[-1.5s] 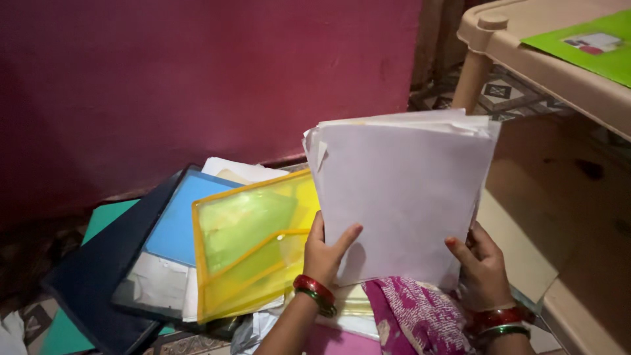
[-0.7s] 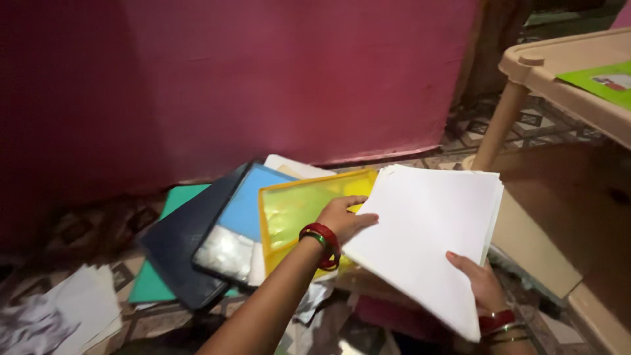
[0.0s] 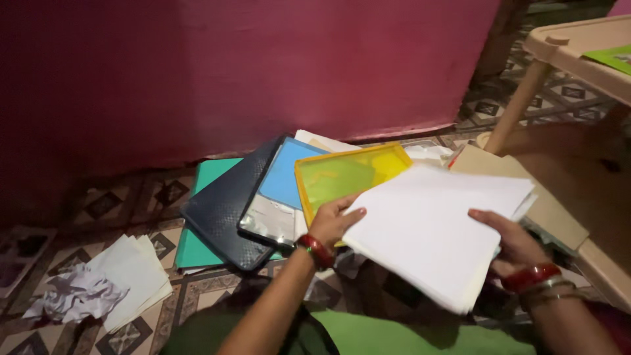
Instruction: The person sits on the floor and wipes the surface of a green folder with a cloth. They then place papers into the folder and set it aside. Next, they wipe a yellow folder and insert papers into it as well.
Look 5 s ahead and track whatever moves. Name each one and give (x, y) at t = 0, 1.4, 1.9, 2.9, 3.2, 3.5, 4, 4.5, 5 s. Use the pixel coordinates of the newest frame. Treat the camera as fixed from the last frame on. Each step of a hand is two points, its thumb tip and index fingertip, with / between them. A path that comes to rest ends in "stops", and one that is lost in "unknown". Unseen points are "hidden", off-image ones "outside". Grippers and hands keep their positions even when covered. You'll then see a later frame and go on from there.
stack of white papers: (437, 229) (466, 211) (484, 196) (441, 225) (425, 238) (422, 259) (430, 226) (443, 216) (441, 222)
yellow translucent plastic folder: (345, 179) (354, 187) (366, 191) (362, 182) (359, 181) (353, 180) (350, 179) (352, 190) (353, 189)
left hand: (365, 212)/(365, 195) (348, 248)/(330, 221) (356, 247)/(376, 238) (339, 235)/(343, 213) (335, 228)/(345, 207) (328, 226)/(339, 200) (345, 240)/(357, 220) (339, 238)/(337, 213) (336, 212)/(333, 222)
right hand: (475, 214)/(464, 209) (493, 224)/(475, 219) (514, 213)/(496, 212) (460, 234)/(461, 232) (453, 235)/(447, 225) (449, 243)/(438, 245) (460, 225)/(451, 216) (458, 225)/(463, 212) (461, 230)/(469, 216)

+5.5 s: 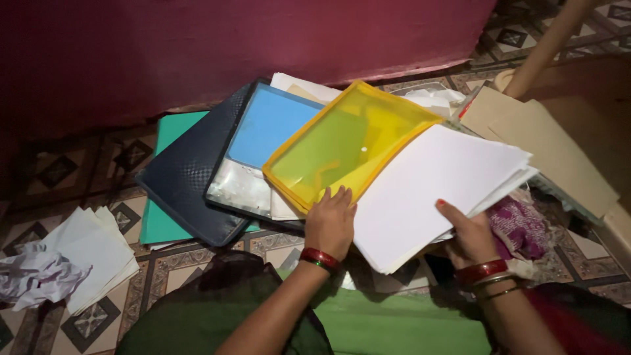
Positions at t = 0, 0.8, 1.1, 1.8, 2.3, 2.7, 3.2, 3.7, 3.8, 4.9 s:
stack of white papers: (434, 192) (395, 179) (388, 169) (376, 151) (377, 153) (376, 171) (385, 181) stops
yellow translucent plastic folder: (347, 150) (361, 156) (360, 153) (371, 154) (373, 162) (386, 184) stops
left hand: (353, 207)/(349, 192) (350, 217)/(349, 202) (350, 213)/(349, 199) (367, 214)/(365, 195) (360, 227)/(353, 212) (397, 243)/(393, 247) (332, 201)/(310, 188) (328, 178)/(320, 177) (328, 177)/(320, 176) (325, 182)/(319, 181)
right hand: (439, 204)/(445, 187) (416, 203)/(415, 197) (413, 187)/(409, 185) (399, 194)/(392, 188) (468, 201)/(505, 182) (480, 157)/(502, 141) (412, 185)/(415, 175) (397, 186)/(401, 178) (394, 187)/(394, 178) (385, 190)/(389, 173)

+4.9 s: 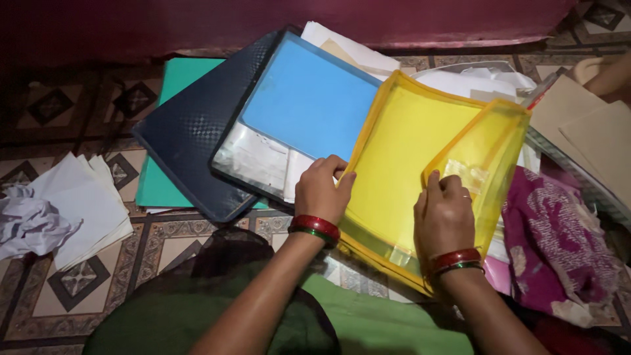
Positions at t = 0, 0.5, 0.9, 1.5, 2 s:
left hand: (352, 174)/(344, 171) (351, 178)/(342, 175) (350, 179)/(341, 176) (349, 181)/(341, 176) (348, 190)/(337, 168)

